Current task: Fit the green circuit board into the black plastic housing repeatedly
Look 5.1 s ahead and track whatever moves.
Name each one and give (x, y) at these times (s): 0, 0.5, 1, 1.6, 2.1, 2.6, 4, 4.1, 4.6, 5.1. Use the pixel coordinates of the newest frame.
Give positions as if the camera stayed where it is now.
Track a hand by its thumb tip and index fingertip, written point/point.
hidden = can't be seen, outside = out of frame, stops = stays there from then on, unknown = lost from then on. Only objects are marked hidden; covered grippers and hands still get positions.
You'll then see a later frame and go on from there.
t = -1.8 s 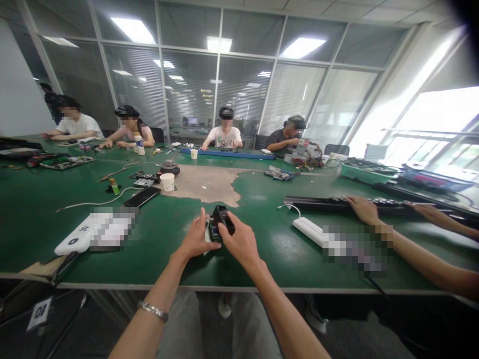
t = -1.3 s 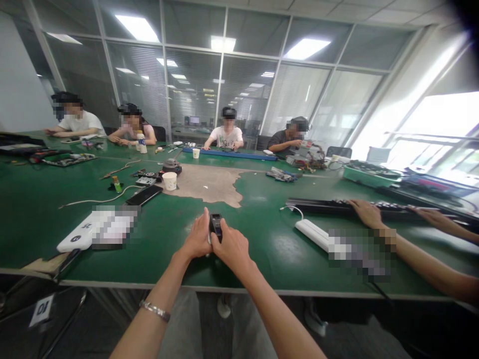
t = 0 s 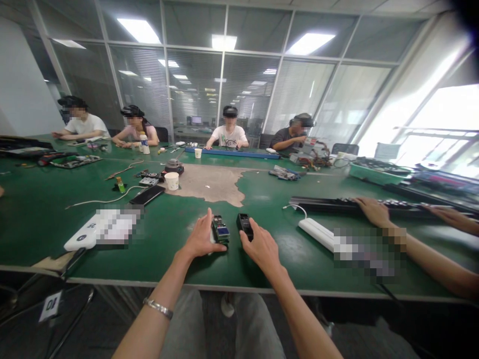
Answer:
black plastic housing: (245, 226) (221, 222) (218, 226) (235, 219) (243, 228) (246, 228) (221, 221) (229, 216) (241, 227) (242, 226)
left hand: (226, 251)/(211, 209) (223, 247)/(208, 208) (218, 244)/(210, 209) (225, 247)/(212, 210) (227, 249)/(216, 215) (226, 248)/(217, 217) unknown
right hand: (245, 232)/(252, 220) (223, 226)/(226, 215) (217, 234)/(224, 224) (235, 225)/(240, 212) (240, 237)/(248, 222) (245, 234)/(251, 221) (222, 226)/(226, 214) (228, 223)/(233, 210) (239, 233)/(246, 222) (242, 231)/(247, 219)

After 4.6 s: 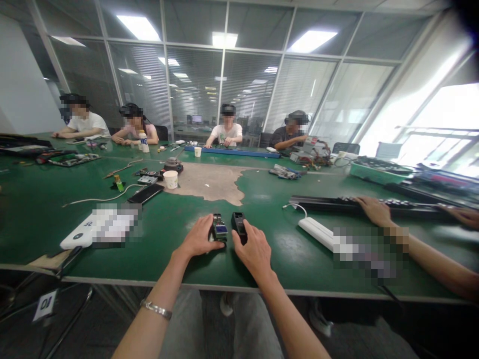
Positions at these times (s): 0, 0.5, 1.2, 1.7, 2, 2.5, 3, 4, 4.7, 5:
black plastic housing: (239, 225) (241, 225) (218, 221) (217, 220) (216, 224) (218, 220) (250, 227) (217, 218) (216, 224) (231, 213)
left hand: (224, 247)/(217, 215) (222, 244)/(214, 212) (219, 242)/(205, 207) (217, 241)/(207, 207) (218, 241)/(207, 206) (221, 244)/(205, 206) (222, 245)/(205, 206) (206, 229)/(194, 201) (219, 246)/(203, 207) (222, 246)/(205, 207)
right hand: (238, 232)/(245, 220) (241, 230)/(246, 218) (216, 228)/(223, 216) (215, 231)/(221, 216) (215, 232)/(221, 220) (219, 225)/(224, 215) (251, 233)/(258, 222) (216, 224)/(222, 212) (214, 228)/(221, 224) (230, 217)/(235, 213)

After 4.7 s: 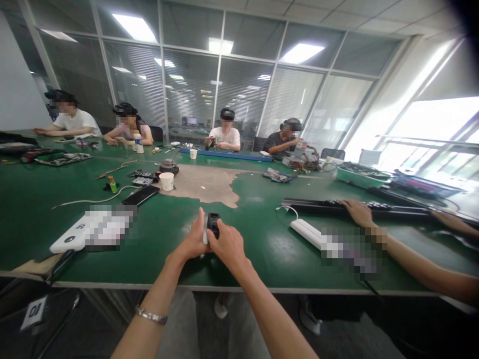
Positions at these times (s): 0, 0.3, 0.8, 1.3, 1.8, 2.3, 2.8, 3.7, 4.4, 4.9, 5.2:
black plastic housing: (213, 225) (228, 215) (241, 229) (219, 223) (213, 227) (215, 223) (242, 230) (216, 221) (210, 223) (245, 231) (247, 232)
left hand: (216, 248)/(200, 209) (219, 248)/(202, 209) (219, 247)/(203, 210) (220, 251)/(201, 209) (216, 249)/(201, 209) (219, 252)/(202, 209) (222, 248)/(209, 216) (217, 246)/(206, 214) (216, 246)/(199, 208) (220, 249)/(203, 208) (221, 247)/(205, 209)
right hand: (211, 230)/(218, 226) (228, 219)/(232, 215) (241, 236)/(248, 224) (219, 228)/(227, 215) (210, 234)/(219, 224) (216, 227)/(220, 225) (242, 235)/(248, 226) (216, 223)/(221, 220) (208, 227)/(216, 219) (243, 234)/(251, 226) (246, 238)/(254, 226)

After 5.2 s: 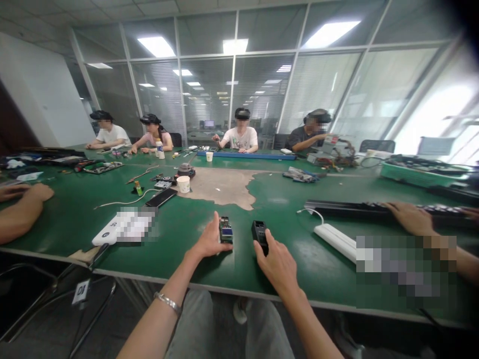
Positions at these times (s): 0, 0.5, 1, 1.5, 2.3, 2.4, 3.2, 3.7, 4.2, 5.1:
black plastic housing: (260, 236) (230, 219) (221, 224) (223, 219) (264, 231) (262, 230) (218, 221) (217, 224) (248, 217) (253, 221)
left hand: (233, 249)/(217, 211) (228, 245)/(213, 206) (218, 236)/(211, 208) (223, 241)/(211, 207) (224, 244)/(212, 206) (224, 244)/(211, 206) (220, 240)/(209, 207) (217, 238)/(209, 208) (225, 246)/(211, 207) (222, 244)/(212, 208)
right hand: (259, 242)/(267, 230) (228, 224)/(235, 213) (218, 231)/(225, 220) (223, 225)/(231, 211) (261, 237)/(271, 226) (260, 234)/(269, 224) (216, 228)/(222, 217) (217, 232)/(222, 219) (247, 221)/(256, 212) (253, 226)/(260, 216)

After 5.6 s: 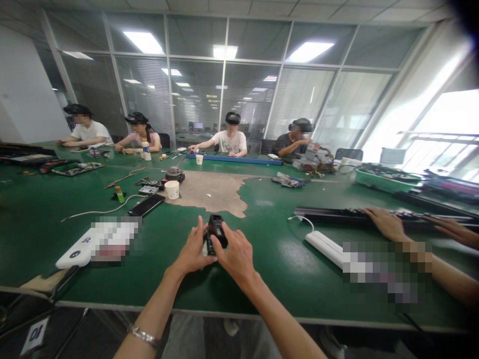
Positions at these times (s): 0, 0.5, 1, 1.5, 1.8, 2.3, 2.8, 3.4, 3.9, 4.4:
black plastic housing: (218, 230) (212, 237) (212, 239) (222, 229) (244, 235) (242, 238) (214, 233) (214, 239) (216, 234) (245, 241)
left hand: (216, 257)/(201, 217) (213, 256)/(201, 218) (209, 258)/(203, 219) (216, 261)/(203, 218) (215, 260)/(202, 219) (213, 260)/(203, 219) (211, 256)/(200, 218) (208, 265)/(204, 219) (212, 259)/(201, 218) (213, 262)/(201, 218)
right hand: (217, 237)/(223, 223) (209, 247)/(215, 234) (208, 249)/(217, 230) (222, 238)/(232, 222) (242, 242)/(252, 228) (240, 241)/(246, 229) (212, 240)/(217, 226) (210, 247)/(216, 232) (215, 241)/(224, 224) (244, 247)/(252, 233)

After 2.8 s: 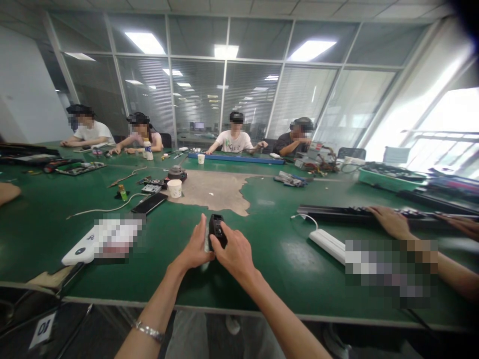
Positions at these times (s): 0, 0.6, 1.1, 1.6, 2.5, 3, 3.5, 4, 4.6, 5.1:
black plastic housing: (218, 230) (218, 236) (220, 231) (249, 238) (216, 229) (215, 236) (219, 229) (246, 238) (221, 231) (212, 235)
left hand: (215, 253)/(204, 215) (212, 263)/(207, 216) (217, 256)/(205, 215) (217, 259)/(205, 216) (213, 255)/(203, 217) (214, 256)/(203, 216) (217, 258)/(205, 216) (217, 257)/(206, 216) (214, 256)/(204, 217) (213, 258)/(202, 216)
right hand: (216, 237)/(221, 223) (214, 244)/(220, 229) (219, 238)/(228, 221) (248, 244)/(256, 230) (212, 238)/(221, 222) (209, 242)/(219, 229) (219, 236)/(228, 220) (243, 246)/(253, 233) (222, 236)/(227, 222) (209, 244)/(217, 231)

